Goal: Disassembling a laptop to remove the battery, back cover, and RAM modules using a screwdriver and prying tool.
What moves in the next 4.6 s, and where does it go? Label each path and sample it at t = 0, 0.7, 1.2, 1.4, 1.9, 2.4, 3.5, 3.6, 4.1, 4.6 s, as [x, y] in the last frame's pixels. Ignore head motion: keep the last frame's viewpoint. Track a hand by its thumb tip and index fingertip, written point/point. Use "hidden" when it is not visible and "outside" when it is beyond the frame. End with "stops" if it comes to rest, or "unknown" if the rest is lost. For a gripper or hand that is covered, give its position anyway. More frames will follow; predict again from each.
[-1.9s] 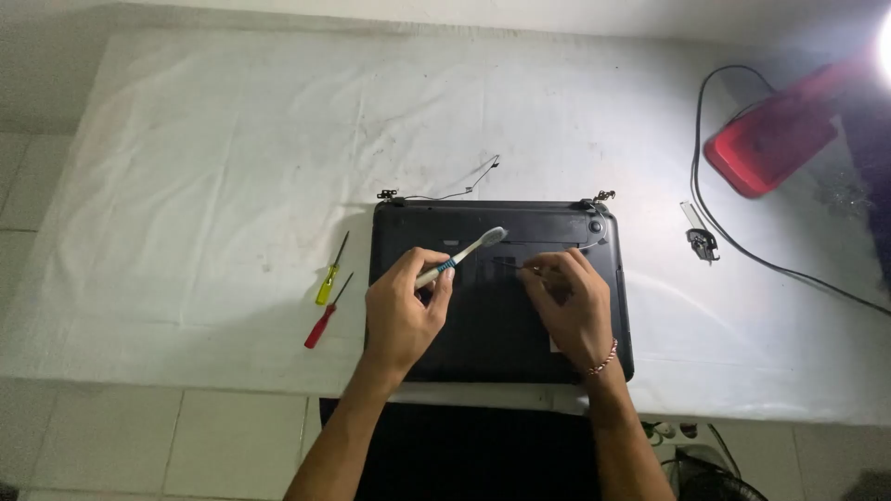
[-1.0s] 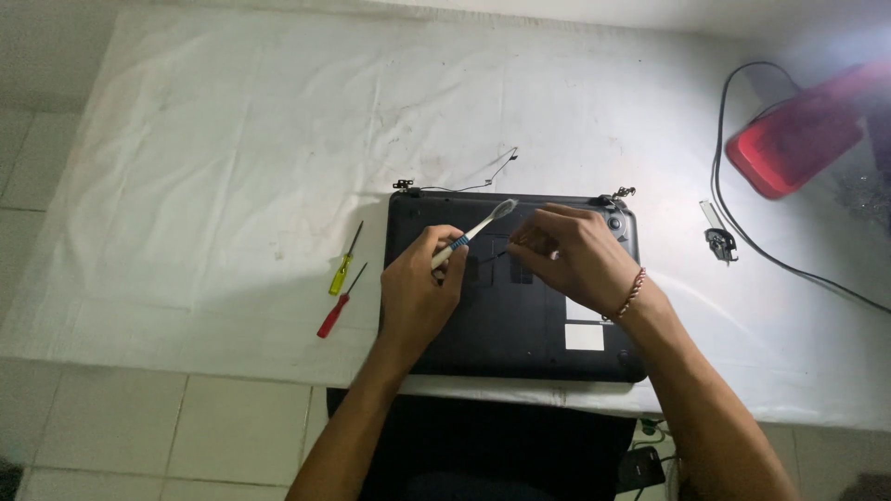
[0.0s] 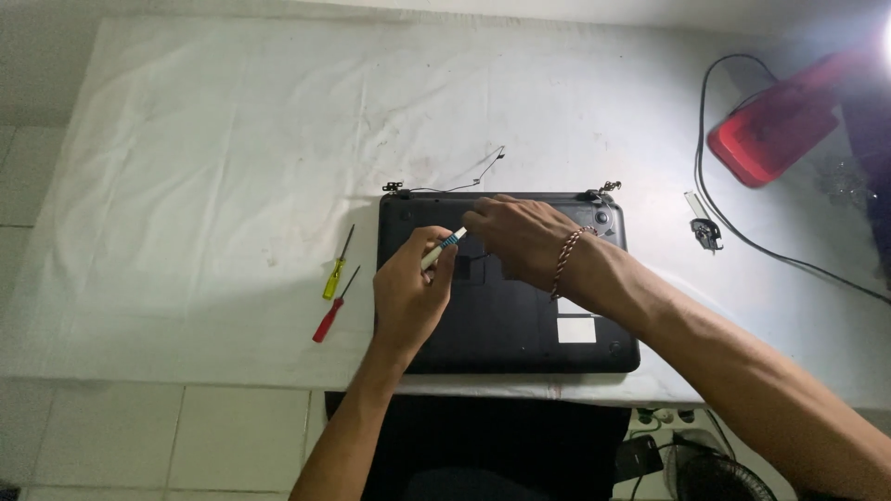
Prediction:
right hand: [503, 260]/[485, 234] [496, 249]/[477, 224] [491, 241]/[478, 226] [490, 244]/[476, 230] [494, 250]/[483, 226] [495, 242]/[485, 229] [440, 316]/[425, 308] [438, 319]/[418, 310] [419, 334]/[416, 329] [414, 326]/[414, 325]

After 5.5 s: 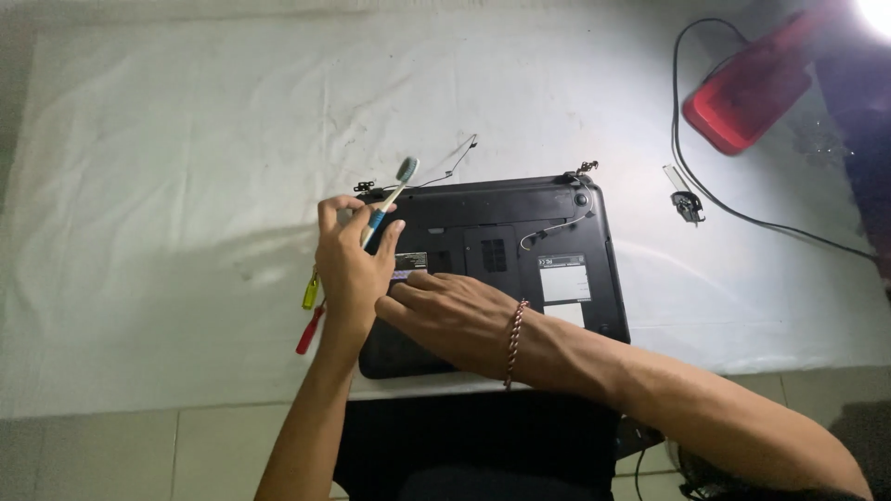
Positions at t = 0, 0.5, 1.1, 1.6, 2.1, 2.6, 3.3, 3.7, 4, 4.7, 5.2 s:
white and blue toothbrush: [377, 220] [391, 209] [407, 223] stops
yellow-handled screwdriver: hidden hidden hidden hidden hidden hidden [512, 300] [479, 295] [469, 290] [505, 245] [556, 223]
black L-shaped laptop access cover: [487, 271] [487, 271] [487, 271] [487, 271] [487, 271] [487, 271] [487, 271] [487, 271] [487, 271] [484, 292] [493, 289]
left hand: [399, 221]/[389, 208] [413, 209]/[406, 201] [419, 224]/[415, 209] [429, 231]/[422, 214] [429, 233]/[422, 211] [425, 228]/[421, 213] [442, 335]/[416, 309] [432, 328]/[419, 311] [433, 321]/[419, 314] [432, 313]/[416, 321] [443, 309]/[438, 302]
right hand: [415, 322]/[399, 316] [421, 308]/[405, 297] [410, 316]/[420, 298] [415, 304]/[409, 294] [417, 309]/[403, 296] [448, 287]/[443, 282] [503, 288]/[501, 270] [466, 276]/[474, 266] [462, 270]/[475, 264] [511, 231]/[507, 223] [546, 212]/[528, 206]

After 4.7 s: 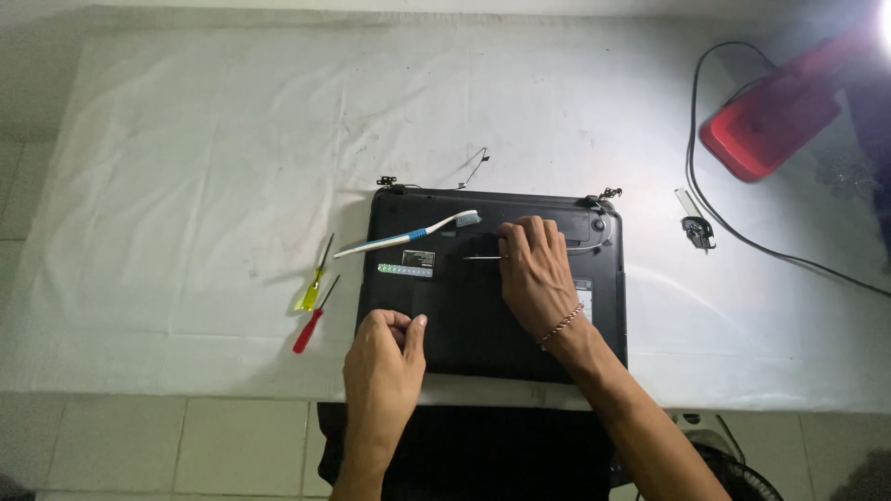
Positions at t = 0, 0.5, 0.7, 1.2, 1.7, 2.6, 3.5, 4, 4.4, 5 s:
white and blue toothbrush: [409, 235] [409, 235] [409, 235] [409, 235] [409, 235] [409, 235] [409, 235] [422, 247] [448, 242] [445, 243]
yellow-handled screwdriver: [498, 257] [549, 239] [580, 252] [644, 275] [614, 306] [693, 317] [744, 371] [618, 367] [597, 358] [587, 317]
black L-shaped laptop access cover: [472, 303] [478, 302] [441, 281] [537, 288] [518, 290] [599, 259] [692, 302] stops
left hand: [422, 321]/[406, 327] [428, 318]/[425, 311] [383, 301]/[374, 294] [463, 292]/[466, 296] [440, 298]/[422, 253] [464, 263]/[441, 209] [424, 303]/[416, 263] [425, 302]/[412, 264] [406, 283]/[408, 268] [408, 288]/[396, 260]
right hand: [506, 244]/[502, 236] [539, 227]/[522, 220] [569, 217]/[549, 215] [623, 262]/[578, 252] [578, 307]/[557, 281] [659, 294]/[651, 270] [745, 367]/[752, 341] [637, 346]/[637, 314] [612, 336]/[612, 306] [600, 297]/[590, 266]

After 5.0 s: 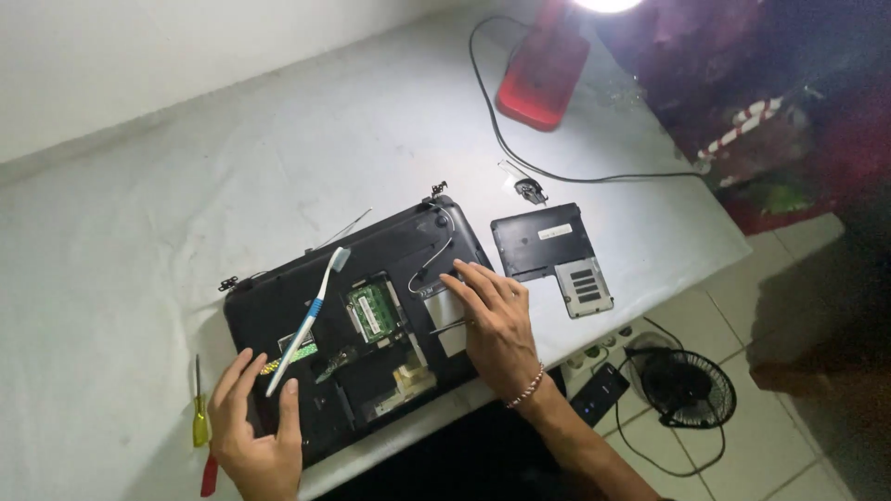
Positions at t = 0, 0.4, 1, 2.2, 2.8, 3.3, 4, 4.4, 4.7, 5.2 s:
white and blue toothbrush: [312, 315] [310, 318] [302, 315] [304, 317] [305, 315] [308, 313] [301, 322] [302, 321] [313, 328] [240, 372]
yellow-handled screwdriver: [464, 321] [470, 321] [492, 341] [462, 321] [442, 354] [441, 346] [471, 311] [474, 308] [476, 310] [468, 314]
left hand: [289, 378]/[263, 358] [288, 378]/[262, 356] [273, 379]/[261, 365] [273, 383]/[257, 366] [260, 383]/[256, 370] [264, 377]/[260, 367] [275, 382]/[250, 369] [284, 355]/[271, 343] [296, 361]/[283, 349] [234, 410]/[220, 406]
right hand: [467, 298]/[445, 276] [475, 306]/[455, 279] [486, 312]/[464, 291] [477, 341]/[457, 317] [447, 327]/[434, 297] [447, 318]/[431, 289] [473, 298]/[459, 268] [479, 295]/[463, 268] [482, 297]/[464, 270] [490, 308]/[447, 266]

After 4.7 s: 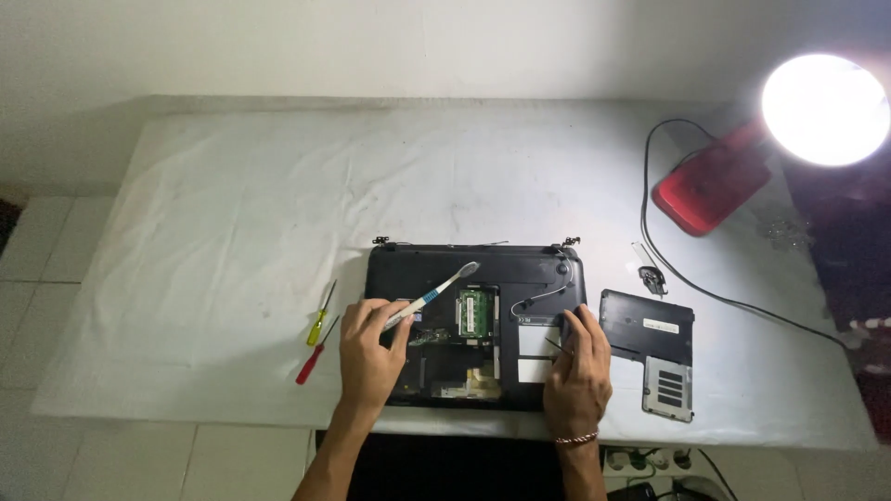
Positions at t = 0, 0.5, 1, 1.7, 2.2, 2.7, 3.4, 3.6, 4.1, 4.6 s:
white and blue toothbrush: [425, 299] [359, 308] [336, 315] [338, 303] stops
yellow-handled screwdriver: [562, 349] [553, 350] [549, 332] [579, 269] [568, 262] [563, 254] [561, 247] stops
left hand: [410, 316]/[406, 303] [350, 329]/[343, 321] [351, 324]/[340, 307] [433, 275]/[436, 246] [435, 276]/[433, 248] [440, 269]/[429, 245] [449, 278]/[434, 249] [447, 269]/[434, 248] [443, 270]/[438, 247] [463, 276]/[461, 250]
right hand: [573, 341]/[568, 313] [573, 355]/[554, 302] [559, 332]/[534, 295] [550, 277]/[561, 256] [540, 283]/[558, 258] [540, 280]/[557, 250] [531, 281]/[542, 246] stops

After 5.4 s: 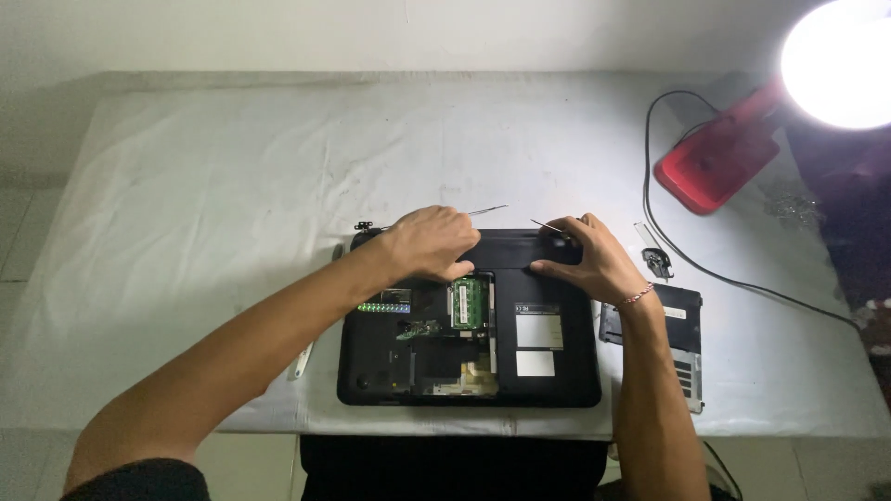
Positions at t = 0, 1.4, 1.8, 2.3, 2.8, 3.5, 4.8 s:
left hand: [468, 270]/[453, 248] [474, 267]/[471, 242] [472, 267]/[483, 234] [419, 269]/[439, 232] [421, 270]/[437, 237] [473, 263]/[477, 233] [434, 263]/[440, 227]

